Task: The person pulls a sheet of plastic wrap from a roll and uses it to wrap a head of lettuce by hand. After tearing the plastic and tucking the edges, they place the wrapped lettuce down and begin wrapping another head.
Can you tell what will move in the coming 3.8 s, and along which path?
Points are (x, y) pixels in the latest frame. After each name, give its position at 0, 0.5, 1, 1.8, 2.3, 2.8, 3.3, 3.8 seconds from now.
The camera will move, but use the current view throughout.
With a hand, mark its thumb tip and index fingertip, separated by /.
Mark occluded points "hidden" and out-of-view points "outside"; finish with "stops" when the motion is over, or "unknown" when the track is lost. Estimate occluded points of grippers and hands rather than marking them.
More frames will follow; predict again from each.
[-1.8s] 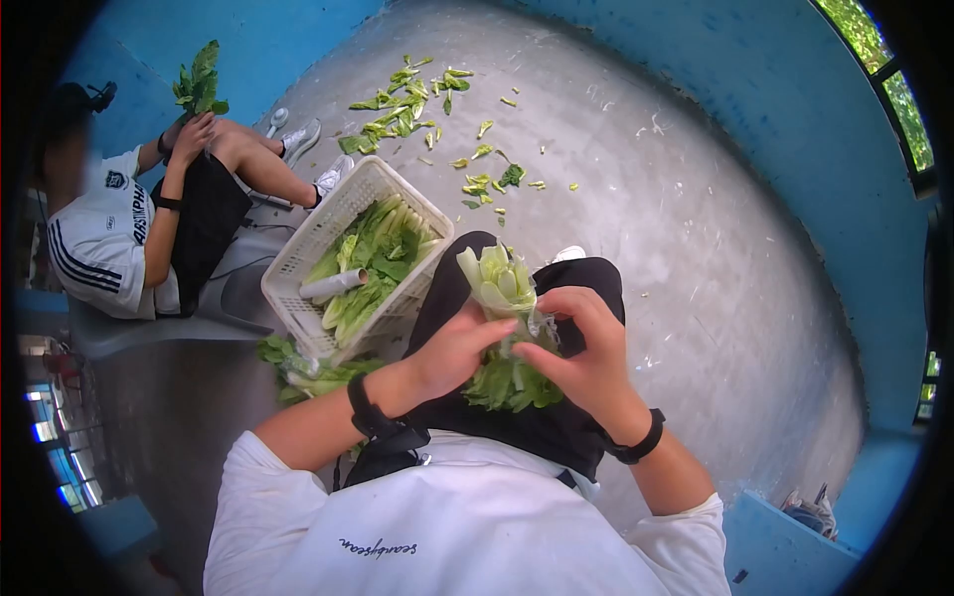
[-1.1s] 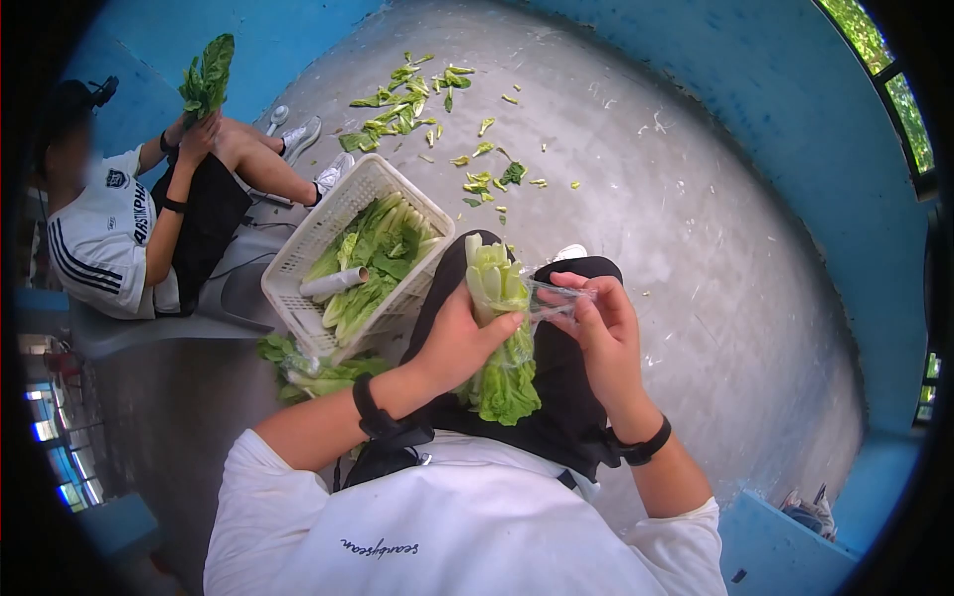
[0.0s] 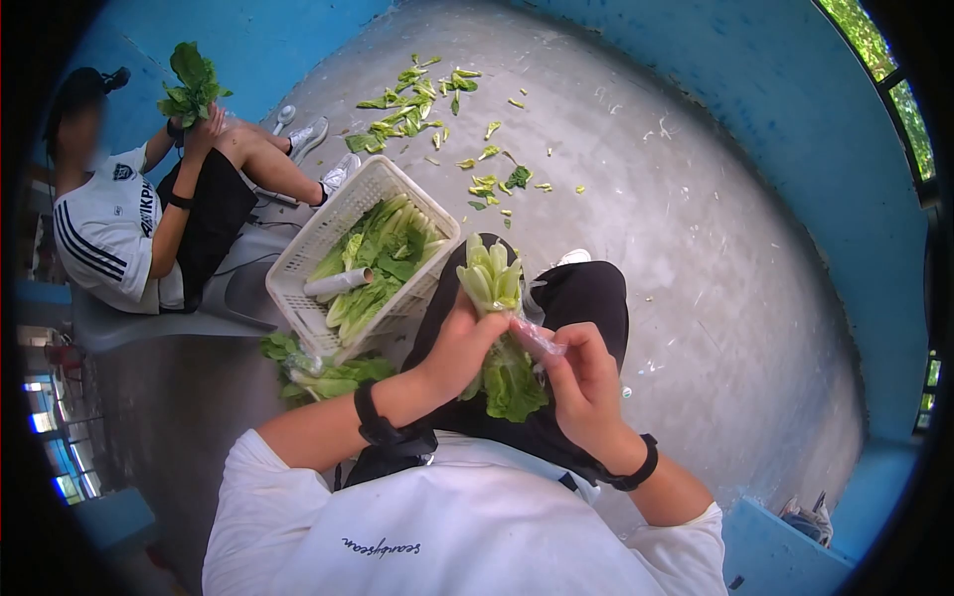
bundle of lettuce leaves: (499, 328) (510, 338) (502, 339) (528, 350) (537, 353) (524, 338) (528, 319) (541, 311)
strip of clear plastic wrap: (534, 335) (551, 330) (559, 320) (565, 326) (578, 329) (556, 337) (544, 317) (553, 305)
left hand: (502, 313)/(503, 281) (518, 336)/(522, 290) (514, 327)/(520, 299) (526, 343)/(532, 284) (538, 338)/(552, 314) (532, 322)/(525, 310) (540, 328)/(520, 281) (547, 333)/(544, 286)
right hand: (548, 347)/(555, 348) (581, 329)/(578, 330) (601, 322)/(591, 320) (581, 336)/(582, 331) (605, 328)/(603, 326) (581, 349)/(581, 342) (557, 330)/(557, 327) (556, 345)/(565, 300)

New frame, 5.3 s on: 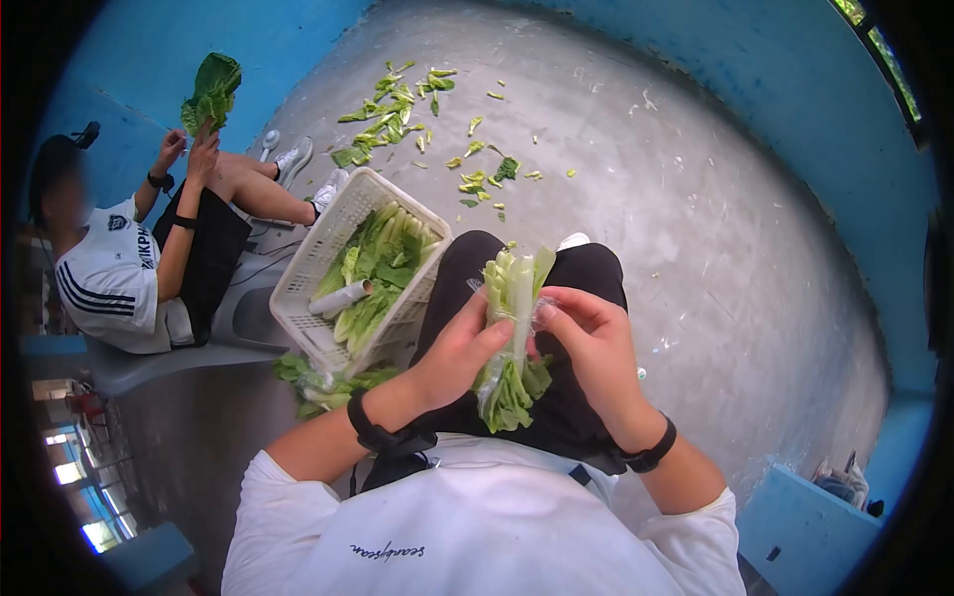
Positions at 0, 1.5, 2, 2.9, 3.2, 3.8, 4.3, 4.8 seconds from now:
bundle of lettuce leaves: (511, 337) (520, 311) (512, 310) (193, 273) (199, 366) (342, 458) (356, 441) (369, 433)
strip of clear plastic wrap: (522, 316) (519, 308) (512, 314) (166, 232) (172, 347) (325, 464) hidden hidden
left hand: (514, 326)/(527, 291) (531, 345)/(506, 244) (533, 346)/(524, 291) (178, 252)/(198, 237) (180, 348)/(190, 340) (334, 461)/(342, 456) (347, 450)/(360, 459) (294, 423)/(305, 414)
right hand: (547, 305)/(532, 303) (539, 314)/(539, 272) (541, 320)/(540, 296) (625, 292)/(617, 289) (637, 277)/(625, 278) (630, 265)/(621, 262) (604, 264)/(598, 262) (596, 261)/(592, 274)

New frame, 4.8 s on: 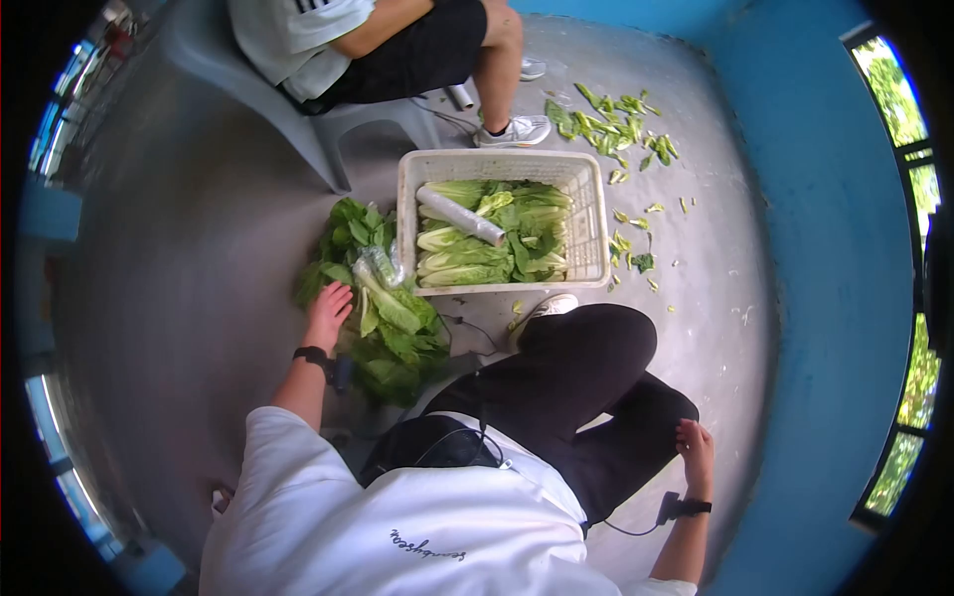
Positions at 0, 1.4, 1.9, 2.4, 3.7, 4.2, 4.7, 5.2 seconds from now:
head of romaine lettuce: hidden hidden hidden hidden hidden (555, 211) (585, 205) (615, 211)
left hand: (326, 284)/(339, 282) (692, 348)/(698, 340) (621, 216)/(626, 198) (569, 279)/(563, 259) (550, 215)/(552, 195) (562, 216)/(565, 200) (592, 213)/(590, 201) (630, 212)/(627, 196)
right hand: (695, 420)/(681, 423) (654, 388)/(655, 366) (680, 426)/(687, 405) (689, 419)/(686, 402) (695, 399)/(688, 393) (697, 398)/(689, 393) (700, 401)/(694, 393) (700, 408)/(698, 399)

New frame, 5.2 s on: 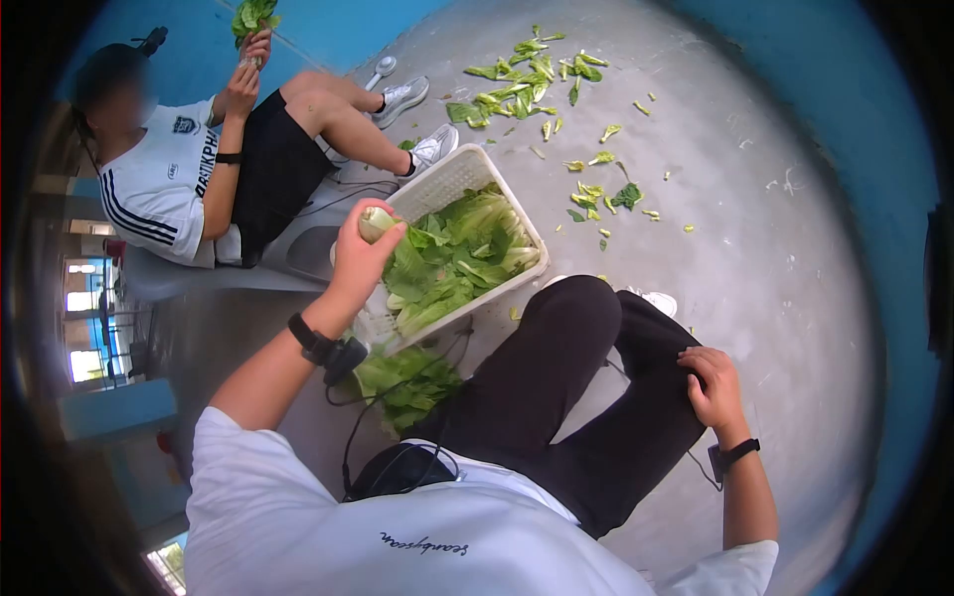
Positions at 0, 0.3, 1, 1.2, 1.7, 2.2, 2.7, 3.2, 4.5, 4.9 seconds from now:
head of romaine lettuce: (379, 238) (525, 333) (560, 408) (553, 422) (565, 419) (571, 424) (559, 424) (557, 421) (585, 531) (576, 530)
bunch of loose outer lettuce leaves: hidden hidden hidden hidden hidden hidden (630, 471) (681, 466) (611, 568) (594, 576)
left hand: (401, 225)/(390, 212) (518, 276)/(512, 225) (604, 371)/(616, 348) (598, 393)/(612, 362) (606, 407)/(627, 375) (606, 406)/(629, 371) (602, 405)/(619, 378) (595, 401)/(616, 373) (595, 533)/(637, 506) (572, 542)/(611, 512)
right hand: (690, 380)/(687, 365) (703, 397)/(721, 374) (639, 452)/(644, 444) (620, 403)/(618, 385) (628, 386)/(627, 369) (633, 384)/(629, 368) (643, 386)/(637, 392) (680, 376)/(667, 379) (616, 540)/(645, 514) (614, 548)/(636, 530)

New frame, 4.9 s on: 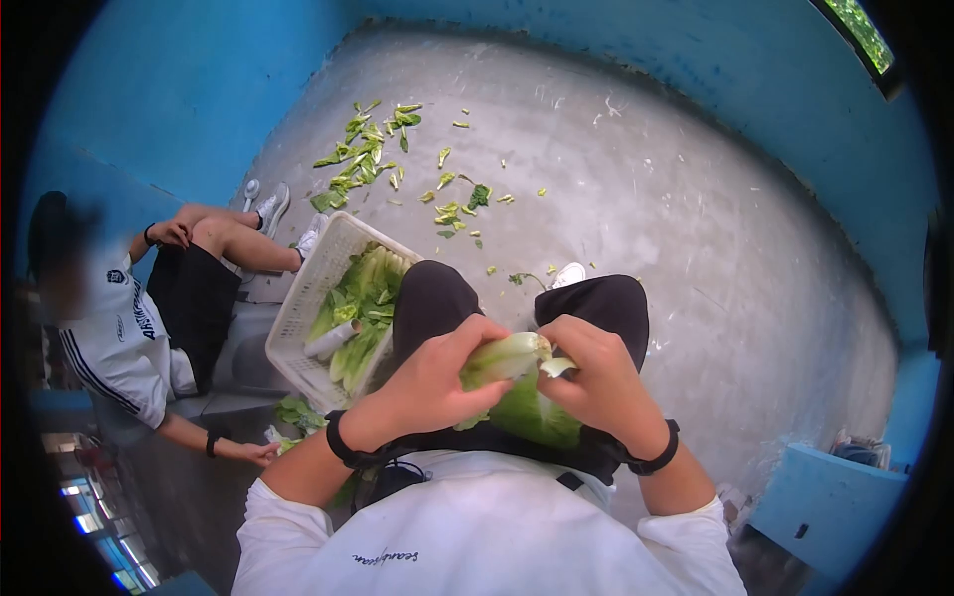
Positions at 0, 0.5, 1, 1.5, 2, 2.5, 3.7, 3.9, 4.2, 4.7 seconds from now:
head of romaine lettuce: (492, 370) (462, 359) (476, 355) (489, 369) (513, 376) (532, 371) (590, 400) (577, 424) (576, 414) (555, 380)
bunch of loose outer lettuce leaves: (546, 408) (641, 362) (605, 376) (558, 371) (582, 386) (588, 391) (631, 457) (624, 467) (634, 460) (597, 410)
left hand: (502, 388)/(508, 341) (490, 382)/(520, 342) (456, 316)/(486, 272) (510, 342)/(518, 300) (537, 374)/(534, 329) (538, 392)/(546, 345) (607, 424)/(615, 375) (593, 435)/(606, 394) (588, 430)/(597, 386) (563, 398)/(570, 365)
right hand: (540, 373)/(537, 342) (574, 379)/(558, 362) (605, 334)/(606, 334) (514, 332)/(517, 306) (540, 356)/(546, 333) (564, 387)/(576, 363) (623, 403)/(628, 386) (611, 421)/(616, 403) (612, 421)/(616, 405) (597, 396)/(598, 378)

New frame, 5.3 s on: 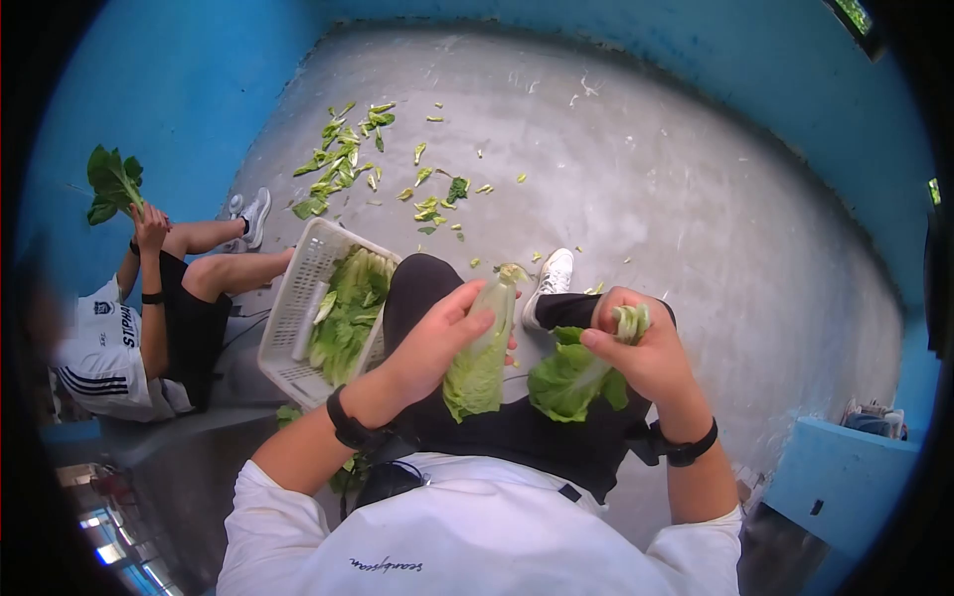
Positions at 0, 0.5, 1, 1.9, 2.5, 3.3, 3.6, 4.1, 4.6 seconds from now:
head of romaine lettuce: (483, 346) (515, 344) (512, 336) (517, 361) (545, 340) (535, 337) (508, 330) (481, 334) (474, 346)
bunch of loose outer lettuce leaves: (581, 370) (567, 391) (566, 387) (576, 383) (593, 395) (567, 390) (535, 390) (514, 373) (509, 380)
left hand: (492, 311)/(511, 298) (536, 361)/(526, 326) (522, 359)/(524, 327) (539, 338)/(553, 330) (547, 355)/(546, 337) (526, 354)/(527, 332) (501, 349)/(505, 324) (469, 354)/(472, 326) (467, 363)/(465, 335)
right hand: (584, 335)/(607, 336) (536, 343)/(543, 330) (553, 363)/(558, 349) (583, 328)/(576, 335) (564, 348)/(572, 331) (553, 356)/(559, 348) (531, 357)/(528, 345) (502, 344)/(509, 328) (505, 352)/(500, 333)

